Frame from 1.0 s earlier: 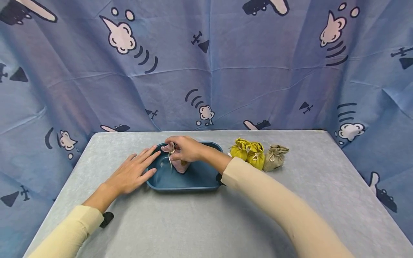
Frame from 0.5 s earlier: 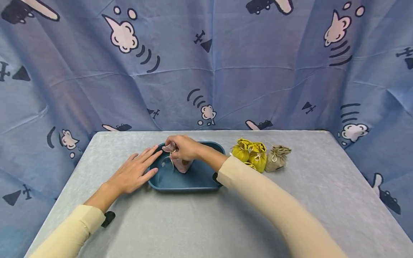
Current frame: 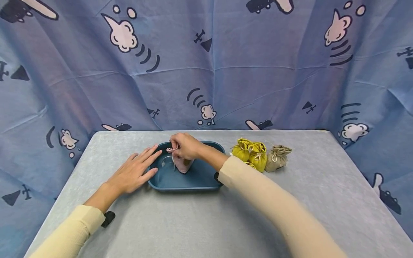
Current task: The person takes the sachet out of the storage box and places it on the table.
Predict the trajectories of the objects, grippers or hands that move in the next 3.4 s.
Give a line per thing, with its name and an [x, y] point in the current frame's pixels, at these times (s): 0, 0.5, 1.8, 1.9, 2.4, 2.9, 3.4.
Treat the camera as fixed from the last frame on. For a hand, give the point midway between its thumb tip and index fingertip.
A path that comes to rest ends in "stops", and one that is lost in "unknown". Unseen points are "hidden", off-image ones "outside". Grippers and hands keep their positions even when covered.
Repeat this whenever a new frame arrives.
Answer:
pink drawstring sachet: [182, 161] [184, 161] [213, 155] [218, 155] [237, 154] [260, 155] [275, 164]
right hand: [182, 152] [187, 150] [221, 144] [224, 144] [246, 140] [273, 141] [286, 150]

